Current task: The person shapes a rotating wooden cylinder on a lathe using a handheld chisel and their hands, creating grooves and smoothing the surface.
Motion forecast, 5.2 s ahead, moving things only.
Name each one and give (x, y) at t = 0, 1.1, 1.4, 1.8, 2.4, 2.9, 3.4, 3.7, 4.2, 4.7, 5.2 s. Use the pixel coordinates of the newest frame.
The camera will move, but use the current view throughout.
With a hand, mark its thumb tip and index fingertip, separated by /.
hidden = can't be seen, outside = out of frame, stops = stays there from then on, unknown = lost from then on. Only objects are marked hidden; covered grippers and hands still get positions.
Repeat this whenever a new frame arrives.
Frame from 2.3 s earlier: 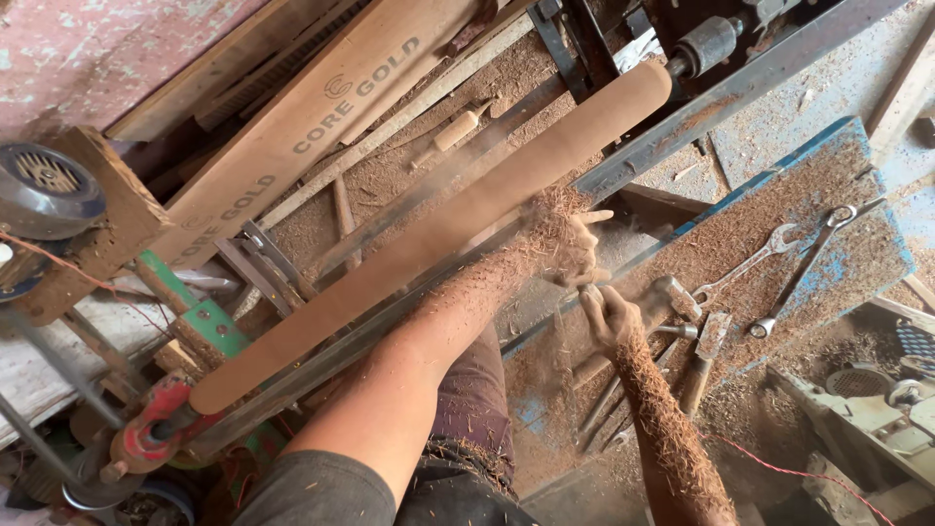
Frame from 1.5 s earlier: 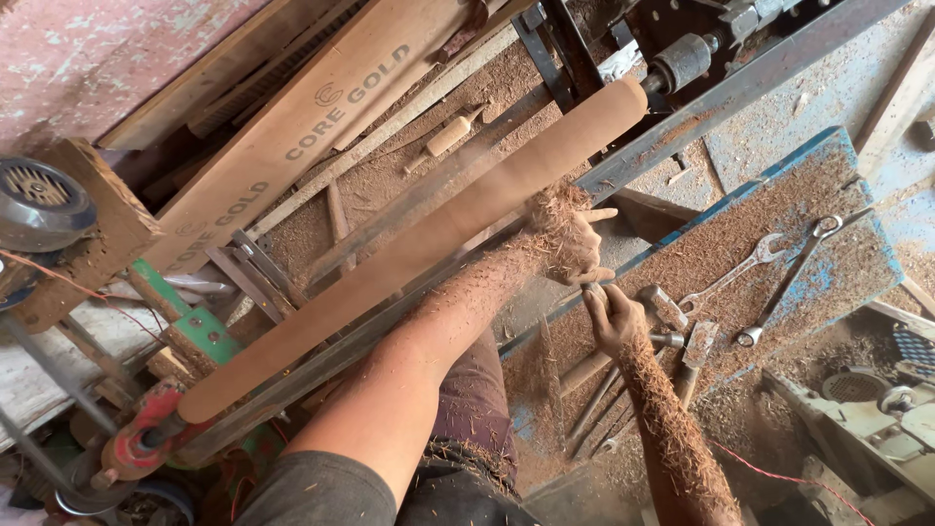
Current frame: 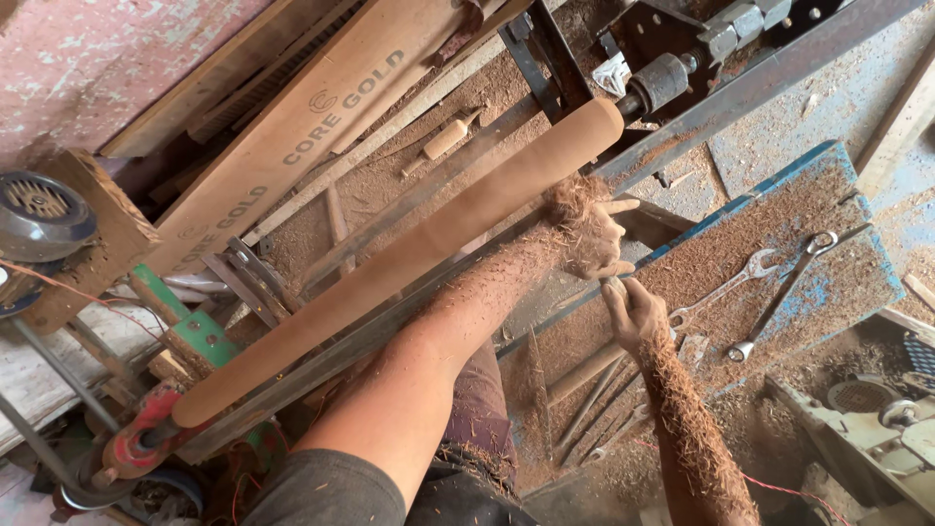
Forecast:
flat steel chisel: (606, 272) (638, 252) (648, 251) (626, 249) (664, 229) (676, 226) (687, 220) (699, 214) (715, 196) (718, 187) (718, 178)
left hand: (593, 248)/(585, 239) (635, 229)/(618, 225) (656, 223)/(638, 221) (681, 279)/(675, 264) (668, 242)/(651, 224) (682, 219)/(675, 207) (677, 169)/(681, 182) (685, 157)/(695, 169) (679, 107)/(737, 113) (644, 116)/(700, 101) (721, 170)/(744, 110)
right hand: (608, 285)/(609, 295) (642, 265)/(645, 275) (651, 259)/(648, 270) (637, 279)/(633, 288) (673, 244)/(670, 255) (685, 239)/(680, 249) (697, 231)/(689, 237) (712, 225)/(710, 236) (723, 212)/(732, 229) (735, 201)/(746, 214) (738, 189)/(747, 198)

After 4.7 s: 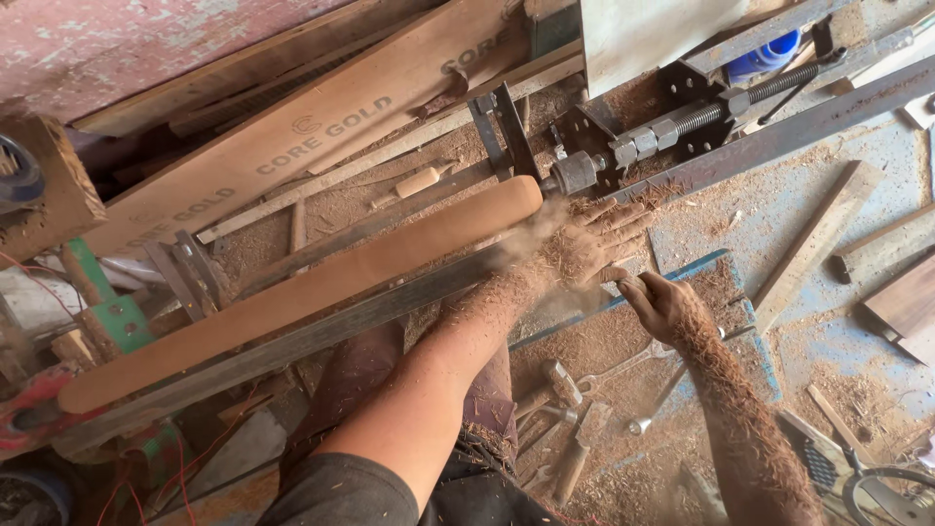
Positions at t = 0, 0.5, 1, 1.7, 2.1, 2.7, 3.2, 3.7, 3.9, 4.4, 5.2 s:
flat steel chisel: (614, 273) (615, 265) (623, 256) (623, 251) (624, 249) (624, 243) (621, 244) (618, 244) (619, 240) (613, 246) (605, 233)
left hand: (557, 199)/(605, 196) (616, 259)/(637, 212) (634, 261)/(641, 202) (631, 253)/(635, 195) (634, 248)/(634, 191) (634, 245)/(629, 188) (634, 246)/(628, 184) (627, 241)/(620, 188) (628, 238)/(620, 180) (623, 240)/(616, 187) (609, 228)/(597, 173)
right hand: (626, 289)/(638, 302) (629, 278)/(640, 287) (635, 270)/(652, 278) (638, 265)/(653, 272) (636, 260)/(651, 267) (638, 256)/(653, 258) (628, 254)/(649, 259) (629, 257)/(651, 259) (629, 257)/(652, 256) (620, 256)/(642, 258) (608, 247)/(632, 247)

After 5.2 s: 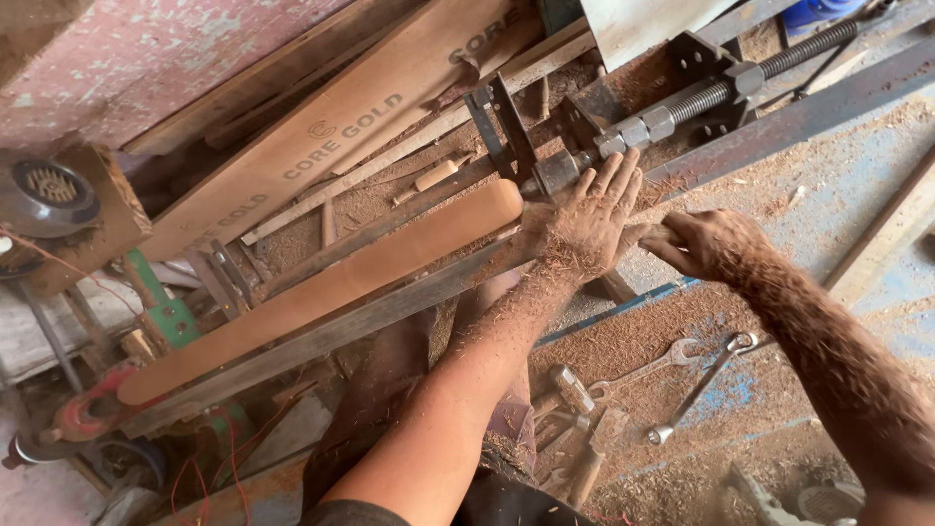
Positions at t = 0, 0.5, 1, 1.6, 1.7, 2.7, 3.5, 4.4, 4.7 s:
flat steel chisel: (646, 231) (645, 228) (647, 227) (646, 227) (644, 229) (641, 230) (611, 297) (596, 310) (590, 309)
left hand: (649, 228)/(639, 166) (650, 224)/(637, 164) (646, 225)/(637, 167) (649, 222)/(638, 163) (647, 222)/(637, 164) (649, 224)/(635, 165) (624, 287)/(629, 230) (608, 293)/(620, 243) (604, 296)/(617, 244)
right hand: (650, 246)/(678, 246) (650, 244)/(680, 239) (648, 244)/(676, 241) (647, 245)/(676, 241) (646, 244)/(677, 242) (648, 253)/(676, 247) (610, 310)/(624, 318) (593, 321)/(600, 326) (584, 321)/(596, 331)

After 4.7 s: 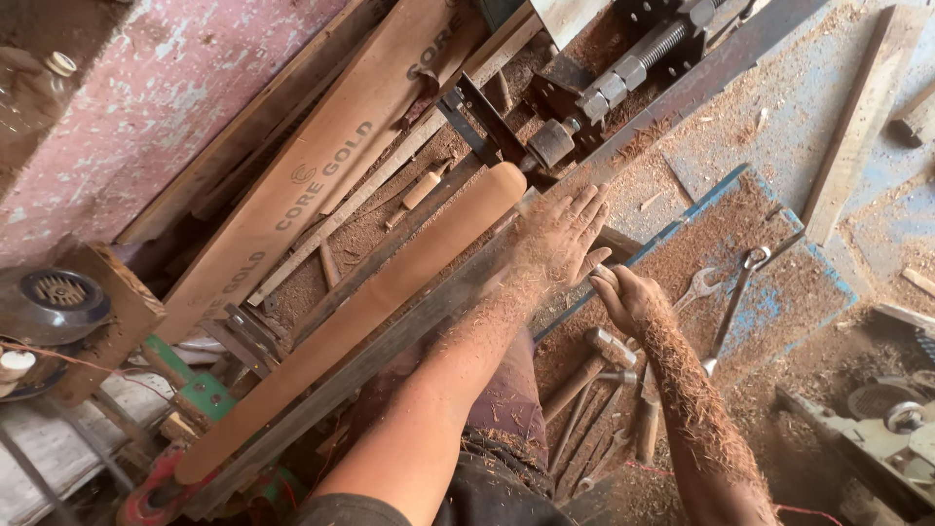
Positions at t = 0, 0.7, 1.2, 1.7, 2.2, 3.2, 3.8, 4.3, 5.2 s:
flat steel chisel: (596, 267) (599, 317) (647, 388) (634, 351) (642, 394) (608, 375) (522, 289) (500, 290) (496, 281)
left hand: (604, 251)/(601, 201) (522, 180)/(496, 134) (499, 199)/(470, 171) (394, 289)/(374, 262) (455, 252)/(431, 223) (472, 257)/(447, 209) (469, 318)/(466, 276) (480, 271)/(482, 222) (474, 284)/(472, 240)
right hand: (594, 281)/(609, 288) (593, 355)/(581, 365) (637, 419)/(616, 433) (629, 385)/(616, 402) (638, 426)/(629, 447) (602, 414)/(592, 424) (526, 321)/(535, 306) (509, 321)/(516, 293) (512, 311)/(515, 286)

